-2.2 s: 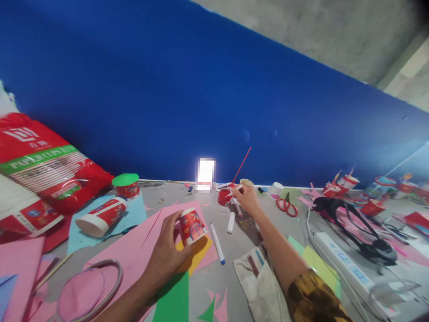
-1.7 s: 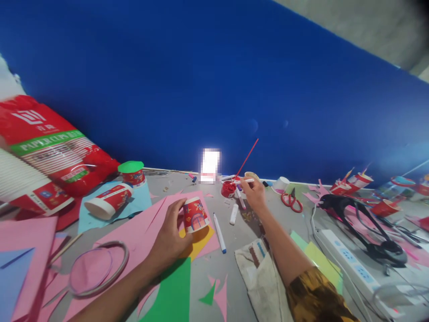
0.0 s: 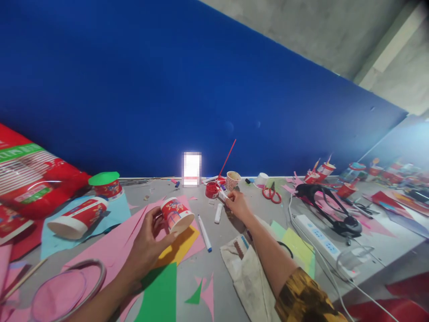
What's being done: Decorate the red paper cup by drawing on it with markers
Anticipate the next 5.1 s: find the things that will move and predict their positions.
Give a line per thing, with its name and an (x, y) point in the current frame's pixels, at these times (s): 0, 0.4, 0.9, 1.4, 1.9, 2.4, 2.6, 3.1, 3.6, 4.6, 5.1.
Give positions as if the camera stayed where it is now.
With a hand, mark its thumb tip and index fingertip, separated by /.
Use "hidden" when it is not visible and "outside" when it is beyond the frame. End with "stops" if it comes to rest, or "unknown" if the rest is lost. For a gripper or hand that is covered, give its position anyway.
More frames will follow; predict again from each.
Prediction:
red patterned paper cup: (177, 216) (179, 217) (179, 217) (167, 225) (179, 234) (182, 235) (182, 235) (183, 235) (184, 236) stops
white marker with red-stained tip: (223, 195) (222, 194) (222, 195) (210, 200) (217, 217) (218, 225) (215, 227) (217, 227) (220, 224) (216, 230) (216, 230)
left hand: (177, 228)/(165, 209) (178, 235)/(168, 207) (178, 235)/(169, 206) (153, 243)/(176, 220) (165, 260)/(180, 215) (169, 259)/(184, 214) (169, 260)/(184, 215) (169, 260)/(184, 216) (172, 261)/(185, 216) (174, 261)/(186, 218) (175, 261)/(186, 217)

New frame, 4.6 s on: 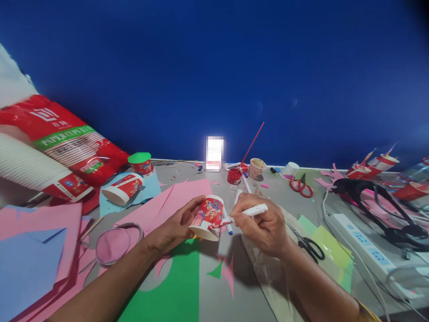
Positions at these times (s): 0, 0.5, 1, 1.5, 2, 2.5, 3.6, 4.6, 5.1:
red patterned paper cup: (208, 217) (208, 218) (202, 206) (208, 212) (204, 205) (204, 204) (205, 206) (194, 202) (194, 209)
white marker with red-stained tip: (241, 215) (241, 215) (234, 186) (223, 193) (243, 187) (245, 198) (242, 201) (248, 194) (246, 197)
left hand: (198, 236)/(208, 199) (199, 236)/(209, 198) (196, 229)/(199, 189) (202, 231)/(203, 189) (201, 225)/(198, 190) (200, 223)/(196, 189) (202, 226)/(198, 191) (185, 217)/(198, 199) (176, 224)/(205, 210)
right hand: (237, 211)/(234, 222) (238, 210)/(233, 223) (217, 213)/(222, 182) (213, 233)/(212, 194) (234, 196)/(229, 183) (240, 192)/(239, 200) (236, 198)/(238, 205) (247, 186)/(245, 193) (246, 192)/(240, 197)

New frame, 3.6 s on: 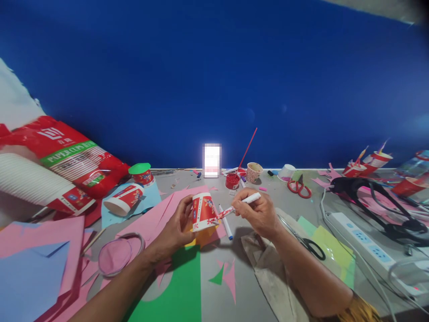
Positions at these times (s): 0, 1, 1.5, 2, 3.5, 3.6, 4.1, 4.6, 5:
red patterned paper cup: (204, 212) (193, 209) (193, 216) (195, 218) (195, 203) stops
white marker with red-stained tip: (238, 205) (243, 197) (240, 201) (241, 202) hidden (241, 184) (242, 186) (242, 184) (243, 193)
left hand: (201, 232)/(197, 198) (185, 224)/(198, 205) (176, 231)/(204, 216) (180, 233)/(205, 214) (187, 205)/(203, 208) (187, 205)/(203, 208) (187, 206)/(204, 209) (188, 206)/(203, 204) (186, 207)/(201, 206)
right hand: (232, 202)/(235, 209) (241, 190)/(241, 197) (241, 196)/(236, 201) (240, 197)/(236, 203) unknown

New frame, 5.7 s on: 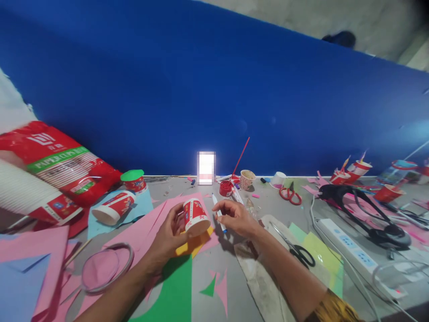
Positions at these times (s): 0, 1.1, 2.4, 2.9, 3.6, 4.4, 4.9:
red patterned paper cup: (195, 217) (196, 230) (201, 232) (194, 225) (194, 229) stops
white marker with blue end: (219, 213) (219, 225) (206, 222) (227, 221) (205, 243) stops
left hand: (195, 231)/(187, 205) (208, 245)/(197, 212) (205, 250)/(202, 211) (199, 240)/(195, 208) (205, 246)/(197, 210) stops
right hand: (218, 220)/(213, 213) (224, 224)/(218, 224) (206, 256)/(204, 210) (227, 218)/(221, 215) (211, 241)/(208, 247) stops

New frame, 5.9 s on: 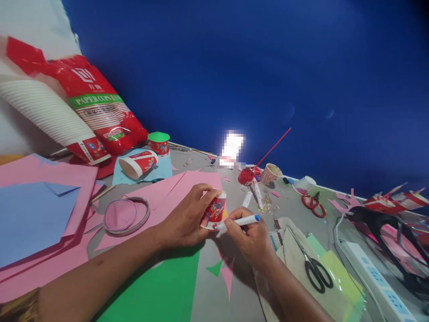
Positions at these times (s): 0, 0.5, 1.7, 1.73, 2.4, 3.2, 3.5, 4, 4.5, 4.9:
white marker with blue end: (239, 223) (246, 219) (247, 219) (247, 218) (248, 217) (248, 218) (250, 217) (245, 224) stops
right hand: (227, 219)/(228, 229) (235, 216)/(236, 226) (237, 214)/(238, 224) (237, 214)/(238, 224) (238, 213)/(238, 223) (237, 214)/(238, 224) (239, 213)/(239, 222) (234, 220)/(233, 229) stops

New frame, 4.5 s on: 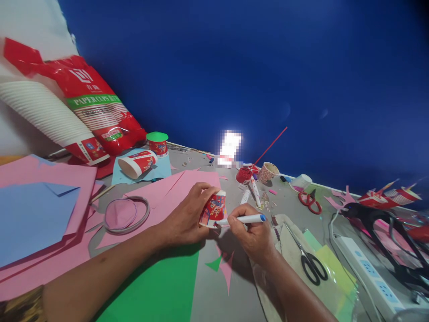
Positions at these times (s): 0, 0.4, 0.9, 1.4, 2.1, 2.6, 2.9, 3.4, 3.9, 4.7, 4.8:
white marker with blue end: (241, 220) (241, 221) (243, 219) (249, 214) (246, 215) (244, 214) (245, 216) (247, 213) stops
left hand: (215, 229)/(221, 191) (211, 227)/(221, 191) (216, 228)/(221, 191) (221, 221)/(215, 188) (219, 220)/(214, 187) (222, 222)/(214, 187) (221, 222)/(214, 187) (218, 219)/(213, 187) stops
right hand: (231, 216)/(230, 225) (230, 218)/(230, 227) (233, 217)/(232, 226) (239, 210)/(239, 219) (236, 211)/(236, 219) stops

